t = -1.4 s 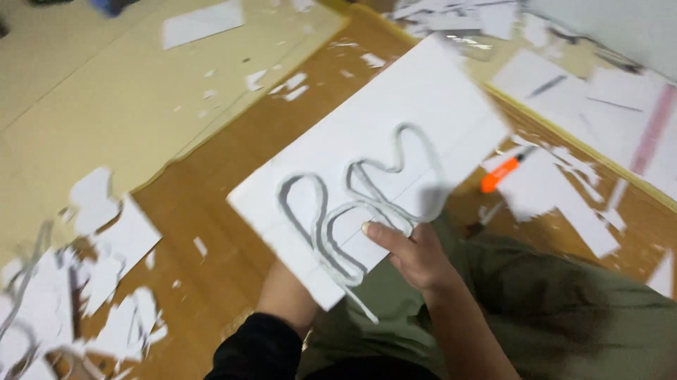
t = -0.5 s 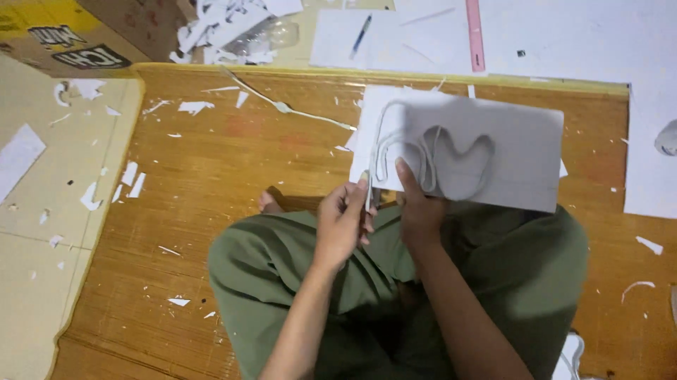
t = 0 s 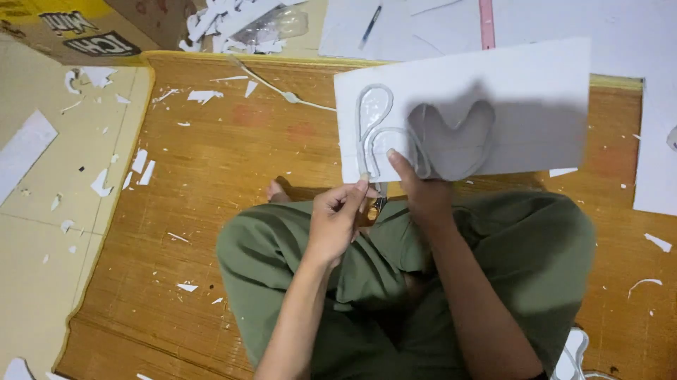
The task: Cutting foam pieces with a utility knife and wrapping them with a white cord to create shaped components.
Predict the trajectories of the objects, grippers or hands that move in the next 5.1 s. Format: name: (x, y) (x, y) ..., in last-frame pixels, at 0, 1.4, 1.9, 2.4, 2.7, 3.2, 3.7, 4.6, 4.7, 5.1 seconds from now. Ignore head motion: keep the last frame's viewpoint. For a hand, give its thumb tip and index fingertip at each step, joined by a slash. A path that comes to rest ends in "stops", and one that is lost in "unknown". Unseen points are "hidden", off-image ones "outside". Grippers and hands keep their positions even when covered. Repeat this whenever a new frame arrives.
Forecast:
white rectangular foam board: (463, 114) (425, 111) (414, 111) (410, 101) (427, 67) (416, 68) (405, 99) (367, 111) (364, 114) (358, 117)
white cord: (416, 135) (388, 142) (387, 148) (389, 143) (396, 101) (391, 95) (390, 114) (372, 121) (368, 122) (363, 128)
left hand: (360, 181)/(372, 197) (345, 214)/(345, 245) (344, 235)/(330, 264) (337, 236)/(330, 248) (352, 166)/(349, 179) (357, 125)/(355, 151) (363, 135)/(356, 156) (363, 148)/(352, 176) (360, 150)/(347, 177) (352, 156)/(339, 184)
right hand: (385, 146)/(415, 147) (375, 161)/(387, 157) (391, 168)/(399, 151) (415, 164)/(410, 129) (403, 119)/(409, 110) (380, 109)/(397, 115) (378, 131)/(386, 147) (383, 130)/(390, 148) (381, 133)/(389, 150) (377, 137)/(388, 154)

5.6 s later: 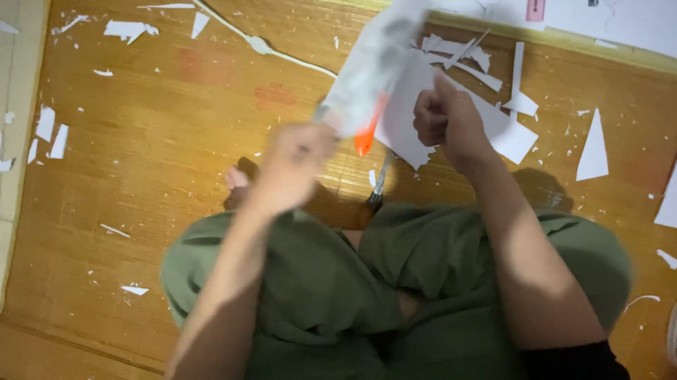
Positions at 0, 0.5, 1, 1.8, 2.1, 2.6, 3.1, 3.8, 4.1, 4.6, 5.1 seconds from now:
white rectangular foam board: (372, 63) (280, 35) outside (389, 40) (335, 18) (282, 6) outside outside outside outside outside
white cord: (379, 63) (375, 38) (371, 11) (388, 62) hidden hidden hidden hidden hidden hidden hidden
orange utility knife: (369, 129) (369, 129) (369, 129) (369, 129) (369, 129) (369, 129) (369, 129) (369, 129) (378, 110) outside outside
orange-handled scissors: (378, 192) (378, 192) (378, 192) (378, 192) (378, 192) (364, 170) (496, 105) outside stops
white cable with inline switch: (259, 45) (259, 45) (259, 45) (259, 45) (259, 45) (259, 45) (259, 45) (259, 45) (259, 45) (259, 45) (266, 23)
left hand: (322, 134)/(325, 161) (195, 57)/(216, 109) (341, 81)/(338, 133) (375, 120)/(352, 152) (283, 77)/(288, 106) (191, 20)/(227, 69) (194, 27)/(230, 59) (196, 20)/(234, 51) (190, 25)/(221, 29) (131, 23)/(172, 53) (70, 41)/(141, 93)
right hand: (436, 75)/(427, 121) (487, 85)/(476, 85) outside (477, 44)/outside (402, 163)/(416, 153) (364, 160)/(377, 165) (527, 56)/(521, 61) (487, 49)/(483, 26) (386, 107)/(377, 98) outside (361, 66)/(366, 45)

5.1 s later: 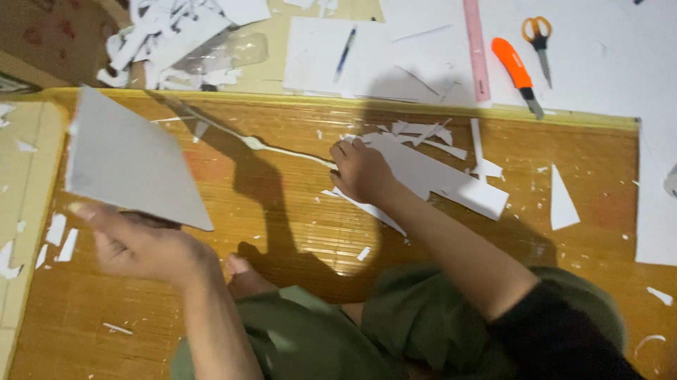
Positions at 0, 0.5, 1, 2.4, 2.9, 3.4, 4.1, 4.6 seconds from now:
white rectangular foam board: (132, 160) (111, 161) (160, 179) (394, 215) (437, 255) outside hidden (603, 371)
white cord: hidden hidden hidden (373, 229) (397, 273) outside hidden outside
white cable with inline switch: (253, 142) (274, 139) (313, 37) stops
left hand: (81, 214)/(136, 238) (61, 210)/(130, 229) (165, 210)/(214, 246) (357, 277)/(347, 280) (349, 298)/(338, 301) outside unknown
right hand: (335, 171)/(337, 155) (350, 163)/(354, 163) (348, 137)/(355, 83) (391, 235)/(408, 221) (422, 259)/(442, 260) outside unknown

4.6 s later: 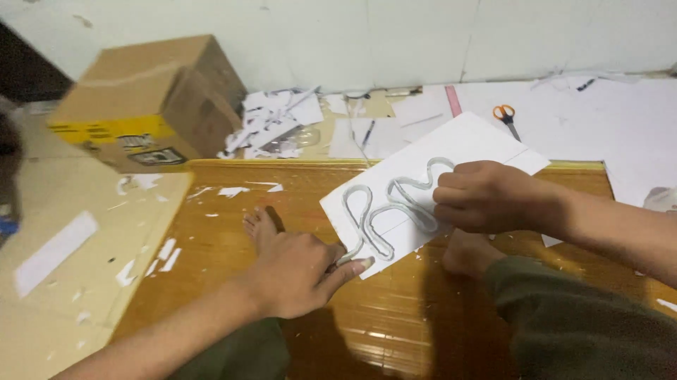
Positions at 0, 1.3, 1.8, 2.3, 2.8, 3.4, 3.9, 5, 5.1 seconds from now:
white rectangular foam board: (434, 190) (415, 216) (410, 228) (433, 235) (461, 183) (454, 197) (440, 194) (435, 186) (435, 187)
white cord: (400, 206) (401, 228) (401, 236) (410, 238) (424, 191) (420, 213) (399, 208) stops
left hand: (360, 263)/(316, 287) (351, 275)/(311, 299) (331, 285)/(304, 312) (326, 294)/(301, 319) (320, 274)/(288, 289) (284, 254)/(293, 232) (311, 227)/(316, 215) (372, 260)/(327, 261) (364, 256)/(314, 267)
right hand: (446, 199)/(462, 210) (447, 230)/(461, 236) (458, 245)/(467, 244) (481, 254)/(487, 252) (498, 199)/(490, 197) (485, 232)/(483, 232) (450, 206)/(459, 219) (447, 193)/(443, 191) (443, 195)/(441, 192)

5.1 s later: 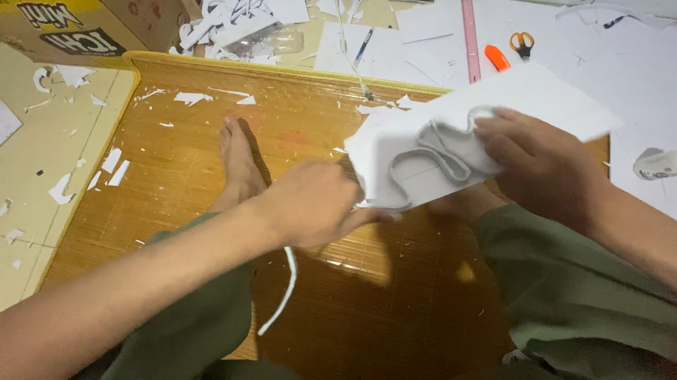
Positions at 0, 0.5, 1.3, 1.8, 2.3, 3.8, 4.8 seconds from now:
white rectangular foam board: (478, 137) (474, 170) (478, 215) (458, 225) (465, 208) (409, 177) (378, 190)
white cord: (432, 154) (429, 171) (460, 216) (452, 220) (453, 207) (383, 190) (357, 195)
left hand: (390, 213)/(327, 221) (360, 221)/(328, 247) (321, 262)/(277, 285) (302, 268)/(264, 291) (306, 249)/(270, 270) (335, 192)/(300, 208) (323, 168)/(297, 196)
right hand: (486, 147)/(487, 143) (496, 185)/(493, 178) (535, 215)/(528, 212) (528, 218)/(533, 222) (524, 209)/(515, 205) (417, 193)/(403, 182) (395, 235)/(385, 221)

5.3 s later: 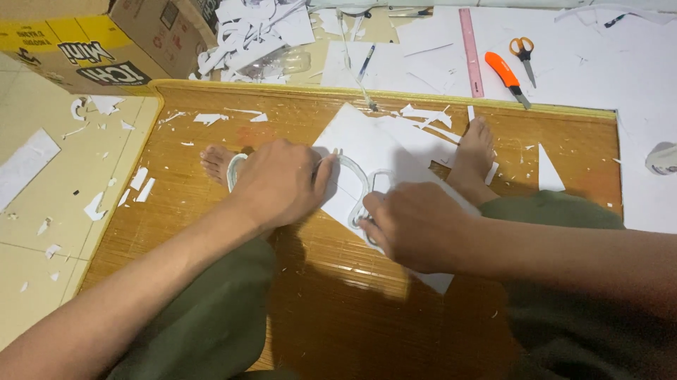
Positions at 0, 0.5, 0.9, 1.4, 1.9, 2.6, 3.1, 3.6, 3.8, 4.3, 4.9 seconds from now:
white rectangular foam board: (386, 195) (425, 172) (382, 184) (401, 203) (411, 197) (341, 142) (358, 135) (373, 120) (369, 90) (369, 99) (350, 124)
white cord: (363, 190) (394, 187) (342, 186) (356, 199) (360, 192) (333, 156) (347, 151) (341, 134) (337, 99) (332, 113) (333, 135)
left hand: (329, 164)/(310, 190) (325, 186)/(294, 209) (283, 188)/(264, 197) (286, 200)/(260, 213) (280, 193)/(245, 216) (274, 166)/(250, 190) (294, 174)/(268, 194) (304, 149)/(286, 150) (299, 99)/(279, 110) (289, 120)/(278, 120) (286, 158)/(290, 144)
right hand: (369, 223)/(387, 221) (428, 193)/(453, 192) (528, 135)/(555, 171) (554, 151)/(573, 186) (563, 154)/(569, 175) (463, 156)/(462, 127) (411, 138)/(419, 152) (408, 118)/(422, 150) (410, 83)/(425, 122) (396, 96)/(421, 113) (388, 142)/(407, 144)

